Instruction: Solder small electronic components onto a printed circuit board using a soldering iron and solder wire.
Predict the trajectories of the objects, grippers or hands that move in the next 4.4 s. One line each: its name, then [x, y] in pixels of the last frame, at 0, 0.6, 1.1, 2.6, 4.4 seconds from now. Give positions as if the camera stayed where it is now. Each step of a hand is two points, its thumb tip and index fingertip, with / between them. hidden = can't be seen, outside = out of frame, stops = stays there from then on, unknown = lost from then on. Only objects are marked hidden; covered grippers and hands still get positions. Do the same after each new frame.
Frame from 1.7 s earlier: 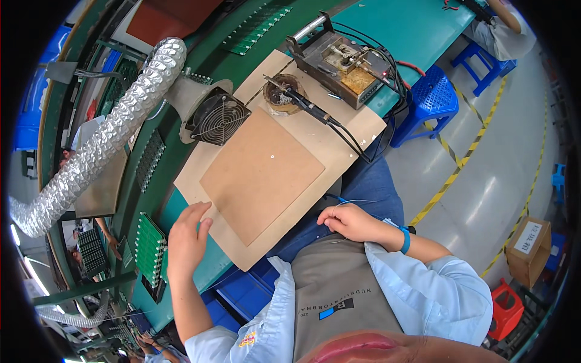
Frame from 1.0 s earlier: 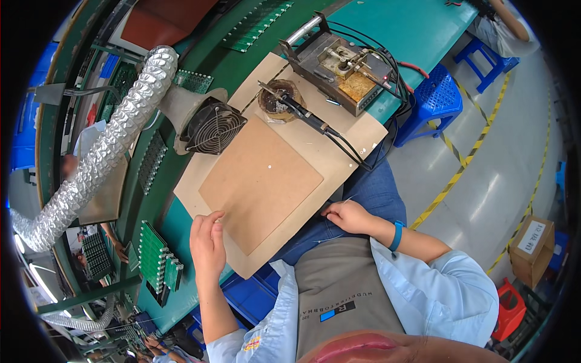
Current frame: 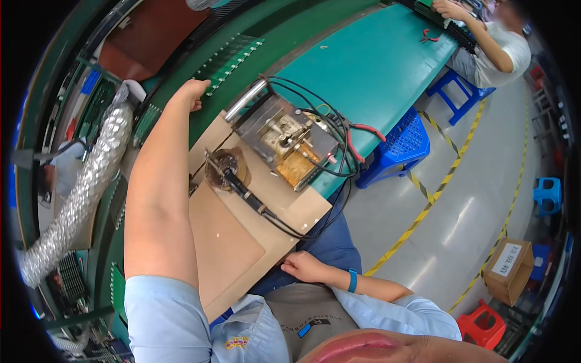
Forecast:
green circuit board panel with white connectors: [229, 62] [225, 49] [228, 25] [242, 36] [255, 35]
left hand: [222, 77]/[212, 88] [212, 53]/[217, 59] [170, 61]/[178, 59] [159, 88]/[180, 76] [173, 77]/[191, 68]

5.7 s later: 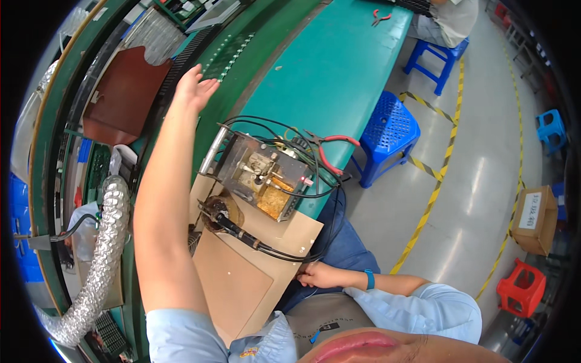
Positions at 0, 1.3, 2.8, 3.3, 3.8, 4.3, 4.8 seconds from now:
green circuit board panel with white connectors: [161, 344] [161, 344] [167, 327] [166, 326] [166, 325] [165, 327] [161, 329]
left hand: [199, 67]/[205, 74] outside [169, 361]/[166, 356] [172, 359]/[170, 353] [171, 358]/[168, 353] [170, 357]/[167, 353] [167, 362]/[164, 358]
right hand: [301, 279]/[294, 281] [301, 301]/[295, 298] [174, 334]/[169, 326] [171, 321]/[167, 311] [170, 320]/[166, 309] [168, 324]/[168, 314] [161, 324]/[160, 315]

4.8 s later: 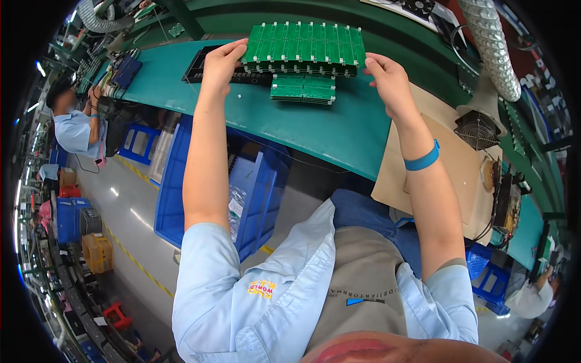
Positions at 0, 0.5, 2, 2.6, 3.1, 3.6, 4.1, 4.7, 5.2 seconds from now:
green circuit board panel with white connectors: [305, 44] [338, 47] [434, 86] [427, 83] [440, 95] [431, 93] [438, 111] [429, 132] [426, 134]
small white connector: [240, 95] [240, 95] hidden hidden hidden [238, 94] [293, 84] [373, 104] [374, 112]
left hand: [243, 48]/[246, 43] [261, 41]/[266, 38] unknown
right hand: [369, 62]/[366, 59] [403, 71]/[393, 71] [476, 123]/[461, 120] [476, 128]/[465, 127] [475, 129]/[467, 131] [472, 132]/[463, 132] [474, 155]/[468, 151] [476, 182]/[465, 167] [476, 185]/[465, 169]

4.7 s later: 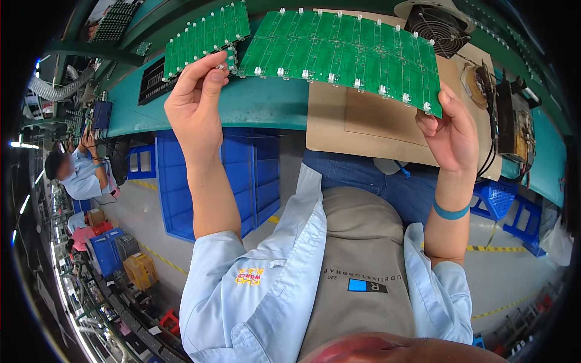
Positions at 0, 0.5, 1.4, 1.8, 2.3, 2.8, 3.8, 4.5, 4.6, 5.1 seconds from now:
green circuit board panel with white connectors: [345, 53] [347, 56] [344, 63] [341, 60] [336, 64] [324, 81] [283, 81] [233, 88] [231, 88] [232, 81]
brown fiberboard sheet: [395, 107] [395, 107] [395, 107] [395, 107] [395, 107] [395, 107] [406, 114] [418, 124] [413, 123] [448, 158]
small white connector: [221, 66] [227, 73] [241, 85] [240, 80] [234, 92] [220, 119] [211, 130] [186, 147] [183, 147] [167, 155]
left hand: [218, 69]/[220, 57] [223, 78]/[223, 64] [235, 90]/[239, 81] [235, 90]/[235, 72] [267, 91]/[284, 74] [293, 82]/[325, 68] [266, 87]/[291, 71] [227, 94]/[248, 73] [219, 95]/[236, 76] [206, 97]/[224, 71]
right hand: [442, 95]/[419, 79] [444, 99]/[422, 82] [443, 102]/[419, 82] [439, 102]/[418, 81] [435, 105]/[413, 82] [418, 117]/[398, 94] [405, 174]/[408, 143] [459, 183]/[475, 157] [460, 185]/[470, 160] [481, 218]/[478, 197]

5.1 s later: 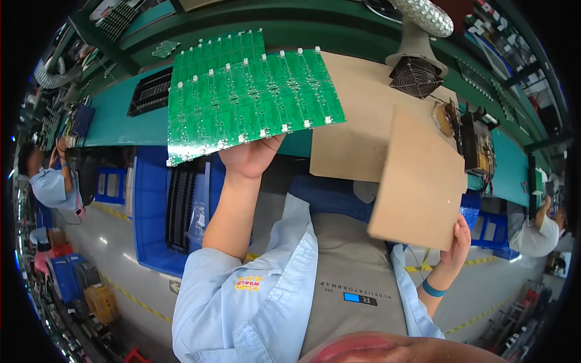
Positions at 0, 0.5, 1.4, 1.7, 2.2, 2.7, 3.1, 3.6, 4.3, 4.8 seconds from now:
green circuit board panel with white connectors: [250, 100] [273, 90] [273, 95] hidden hidden hidden hidden hidden [345, 128] [416, 132]
brown fiberboard sheet: [420, 180] [399, 155] [356, 97] [356, 97] [354, 102] [349, 110] [346, 113] [329, 116] [367, 107] [438, 120]
small white connector: [170, 162] [209, 136] hidden hidden hidden hidden hidden hidden hidden hidden
left hand: [220, 110]/[244, 89] [254, 97]/[281, 81] [310, 97]/[345, 84] [310, 101]/[347, 87] [306, 99]/[341, 85] [295, 106]/[328, 87] [296, 109]/[327, 93] [287, 112]/[322, 91] [360, 114]/[371, 94] [411, 133]/[404, 83]
right hand: [455, 223]/[450, 208] [472, 183]/[459, 155] [441, 117]/[431, 100] [439, 118]/[431, 101] [436, 119]/[427, 101] [431, 123]/[422, 105] [428, 124]/[419, 108] [409, 122]/[409, 101] [388, 130]/[383, 103] [397, 135]/[404, 107]

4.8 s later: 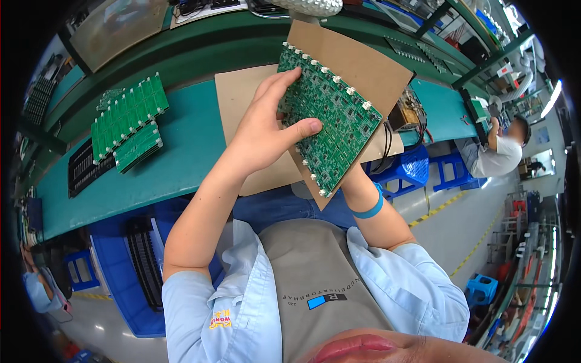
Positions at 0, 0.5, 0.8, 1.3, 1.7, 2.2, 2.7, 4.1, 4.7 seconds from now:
green circuit board panel with white connectors: [322, 118] [321, 124] [327, 124] [284, 142] [274, 157] [276, 165] [277, 164] [299, 131] [299, 131]
brown fiberboard sheet: [340, 98] [333, 115] [330, 127] [291, 139] [278, 158] [278, 166] [278, 165] [297, 135] [297, 135]
left hand: [315, 122]/[295, 76] [319, 122]/[303, 83] [325, 115]/[311, 78] [292, 138]/[269, 101] [279, 155]/[257, 124] [284, 165]/[262, 132] [288, 166]/[264, 135] [240, 224]/[226, 204] [249, 238]/[249, 224]
right hand: [305, 128]/[305, 99] [310, 121]/[310, 94] [307, 133]/[309, 104] [279, 155]/[274, 127] [275, 169]/[264, 148] [283, 197]/[273, 181] [290, 210]/[277, 199] [304, 189]/[301, 188] [284, 206]/[278, 200]

